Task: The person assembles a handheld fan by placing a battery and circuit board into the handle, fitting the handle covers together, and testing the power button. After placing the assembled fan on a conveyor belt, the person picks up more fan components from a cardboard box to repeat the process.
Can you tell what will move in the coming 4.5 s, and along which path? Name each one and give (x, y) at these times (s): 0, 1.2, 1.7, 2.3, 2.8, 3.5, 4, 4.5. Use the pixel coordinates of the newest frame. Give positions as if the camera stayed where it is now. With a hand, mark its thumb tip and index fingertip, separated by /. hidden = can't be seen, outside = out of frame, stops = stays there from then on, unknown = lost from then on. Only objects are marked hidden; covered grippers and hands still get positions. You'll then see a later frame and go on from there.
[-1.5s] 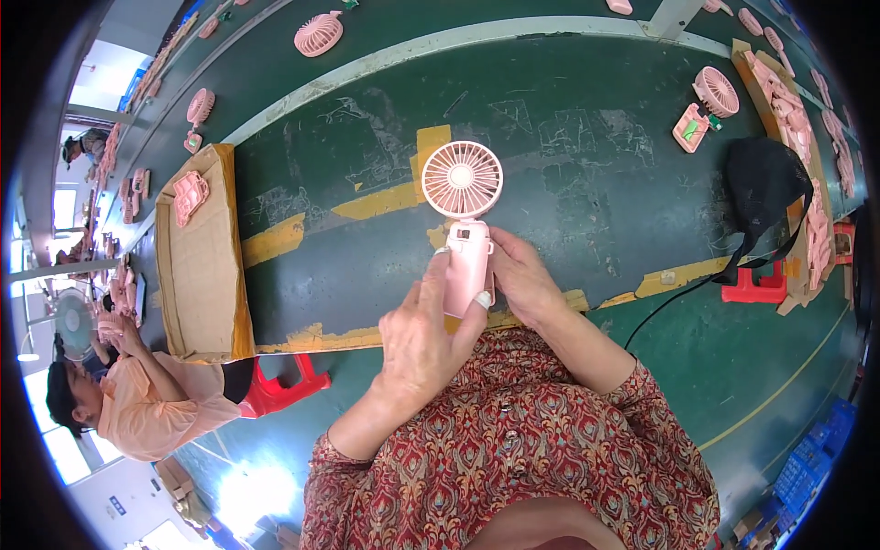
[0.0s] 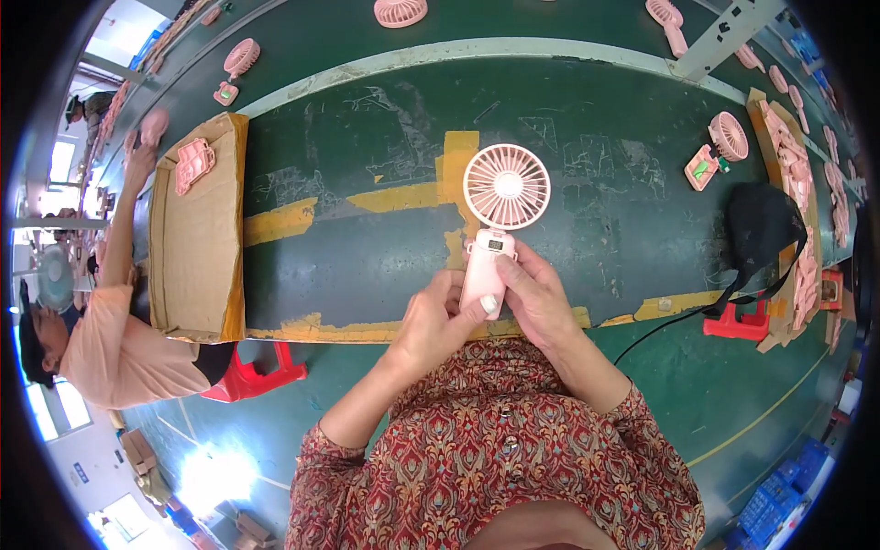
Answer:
pink handheld fan: (499, 227) (330, 22) (368, 1) stops
pink handheld fan: (403, 11) (403, 11) outside (455, 53) (415, 254) (391, 280) (440, 286) (446, 278)
left hand: (492, 296)/(473, 276) (334, 60)/(316, 52) (478, 19)/outside (460, 129)/(430, 67) (411, 289)/(379, 245) (352, 271)/(362, 201) (424, 247)/(404, 200) (436, 239)/(408, 198)
right hand: (501, 255)/(486, 237) (460, 183)/(451, 178) (458, 192)/(450, 185) (469, 182)/(460, 173) (475, 221)/(497, 168) (484, 252)/(475, 261) (469, 305)/(455, 299) (481, 291)/(461, 290)

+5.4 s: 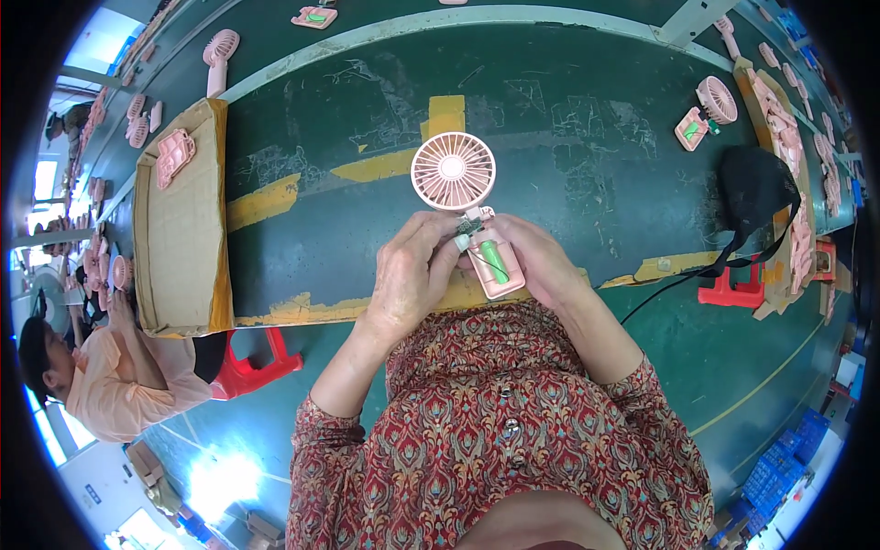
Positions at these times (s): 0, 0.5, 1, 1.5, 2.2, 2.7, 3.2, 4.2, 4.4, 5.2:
pink handheld fan: (467, 209) (465, 210) (463, 212) (460, 213) (463, 203) (485, 195) (494, 197) (477, 193) stops
pink handle cover: hidden hidden hidden hidden hidden (162, 170) (192, 161) (403, 224) (408, 220) (410, 241)
left hand: (455, 243)/(454, 227) (450, 243)/(448, 237) (451, 240)/(452, 234) (458, 256)/(471, 226) (460, 250)/(474, 222) (214, 166)/(205, 144) (199, 180)/(194, 161) (393, 234)/(379, 195) (426, 242)/(406, 208) (392, 240)/(427, 203)
right hand: (498, 211)/(472, 226) (494, 208)/(468, 222) (490, 218)/(466, 226) (485, 231)/(465, 232) (480, 229)/(464, 227) (496, 209)/(479, 211) (503, 212)/(488, 212) (487, 208)/(467, 209) stops

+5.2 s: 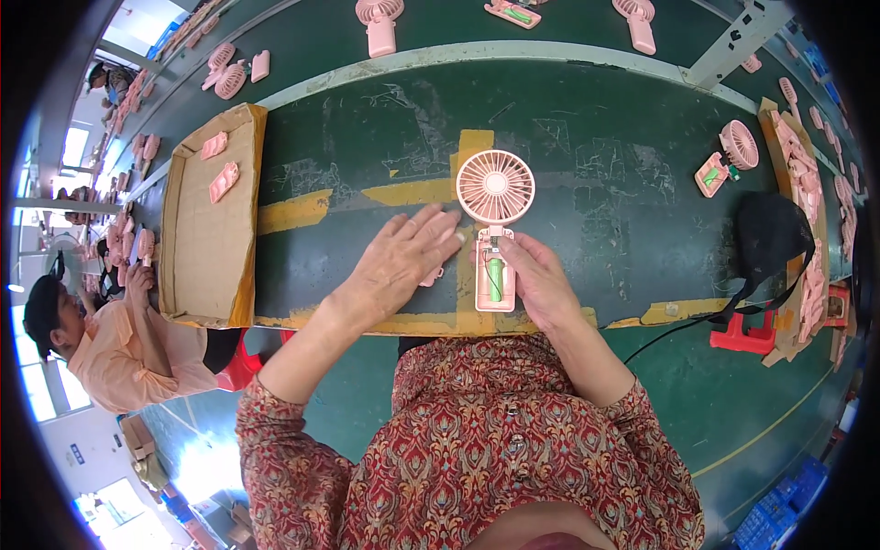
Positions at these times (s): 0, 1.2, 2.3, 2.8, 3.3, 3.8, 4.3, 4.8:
pink handheld fan: (495, 224) (500, 221) (507, 226) (517, 236) (438, 101) outside stops
pink handheld fan: (239, 77) (239, 77) (239, 77) (239, 77) (239, 77) (239, 77) (313, 2) (324, 30)
pink handle cover: (432, 264) (493, 268) (492, 275) (497, 280) (412, 134) (406, 10) stops
left hand: (415, 261)/(451, 229) (490, 304)/(463, 249) (500, 294)/(487, 289) (507, 305)/(491, 284) (413, 157)/(416, 151) (389, 27)/(365, 18) (327, 42)/(300, 39) (325, 55)/(343, 90)
right hand: (504, 239)/(487, 236) (501, 273)/(484, 234) (509, 261)/(493, 235) (508, 266)/(498, 239) (489, 185)/(482, 178) (488, 189)/(482, 182) (487, 190)/(480, 183) (496, 180)/(489, 173)

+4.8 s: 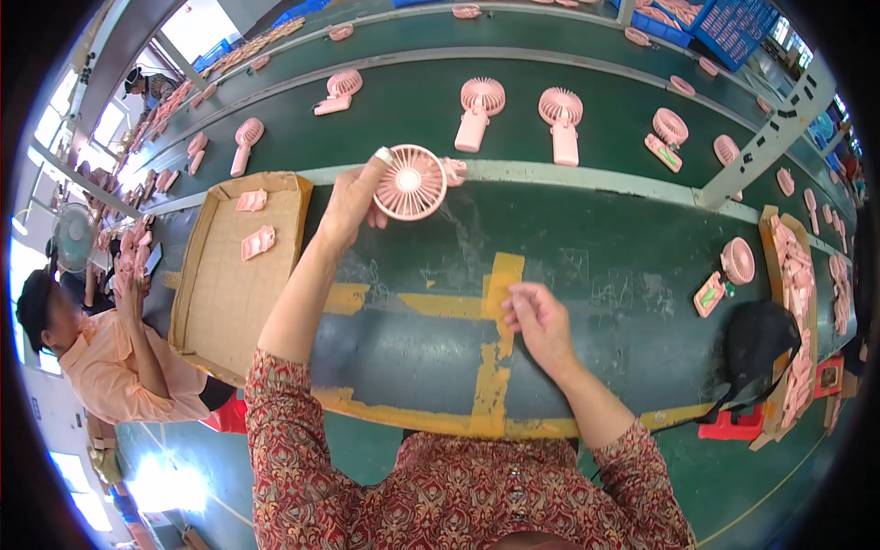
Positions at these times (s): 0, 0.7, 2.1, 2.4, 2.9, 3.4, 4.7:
pink handheld fan: (419, 180) (438, 368) (480, 383) (487, 384) (505, 360) stops
left hand: (382, 155)/(391, 191) (421, 359)/(407, 321) (469, 349)/(454, 311) (476, 353)/(464, 316) (506, 388)/(506, 371) (493, 380)/(496, 363) (487, 372)/(486, 369)
right hand: (518, 299)/(512, 291) (477, 352)/(487, 293) (490, 397)/(476, 391) (489, 409)/(481, 395) (508, 368)/(498, 367) (516, 362)/(497, 366) (523, 357)/(500, 359)

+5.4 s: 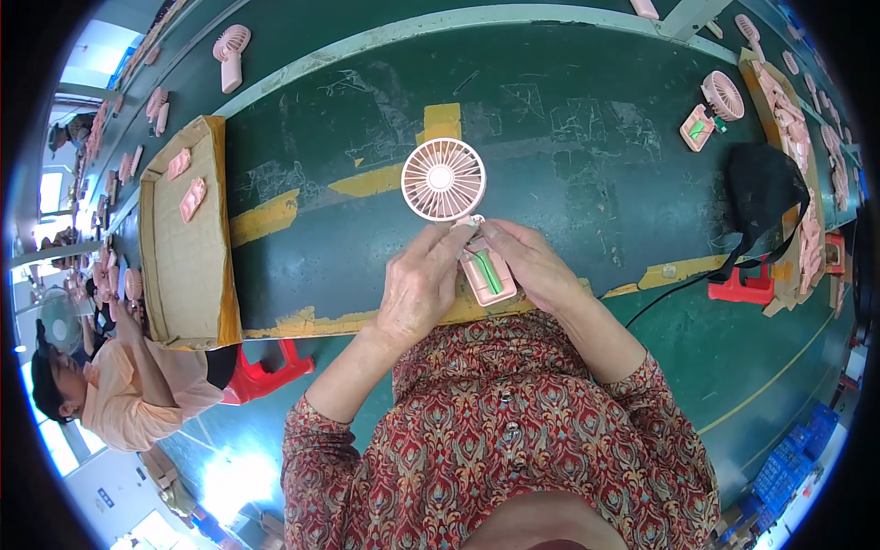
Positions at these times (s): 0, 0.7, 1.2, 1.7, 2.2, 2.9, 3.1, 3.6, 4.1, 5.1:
pink handheld fan: (459, 216) (462, 215) (459, 212) (459, 212) (465, 209) (463, 211) (465, 206) (480, 206) (485, 207) (477, 199)
pink handle cover: (179, 164) (179, 164) (179, 164) (179, 164) (179, 164) (179, 164) (179, 164) (179, 164) (183, 165) (411, 242)
left hand: (451, 251)/(464, 229) (457, 259)/(476, 225) (448, 255)/(461, 217) (453, 260)/(467, 242) (460, 275)/(469, 253) (453, 240)/(453, 238) (452, 235)/(452, 233) (272, 182)/(268, 175) (193, 173)/(191, 167) (400, 218)/(389, 197)
right hand: (486, 223)/(462, 231) (481, 244)/(464, 231) (483, 241)/(471, 239) (476, 215)/(467, 234) (478, 214)/(465, 225) (468, 246)/(464, 232) (470, 237)/(465, 227) (490, 215)/(477, 221) (495, 221)/(481, 220) unknown

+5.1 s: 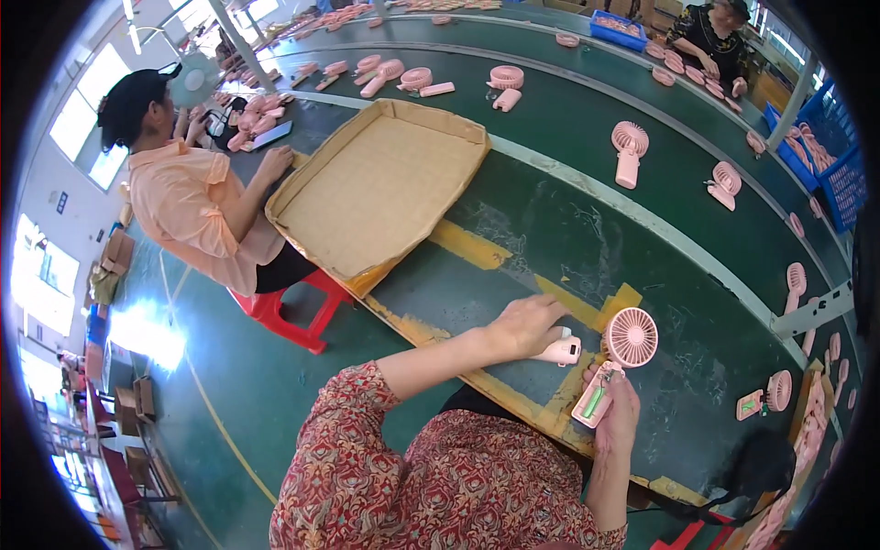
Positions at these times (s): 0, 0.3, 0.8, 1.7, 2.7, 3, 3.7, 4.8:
pink handheld fan: (609, 358) (609, 356) (609, 358) (603, 355) (640, 377) (647, 373) (650, 376) (618, 361)
pink handle cover: (557, 351) (549, 344) (593, 376) (597, 383) (615, 395) (622, 392) (618, 388) (577, 326)
left hand: (562, 331)/(563, 312) (524, 363)/(531, 332) (578, 395)/(577, 350) (576, 410)/(583, 360) (597, 417)/(586, 398) (598, 409)/(595, 389) (596, 410)/(595, 380) (562, 348)/(567, 311)

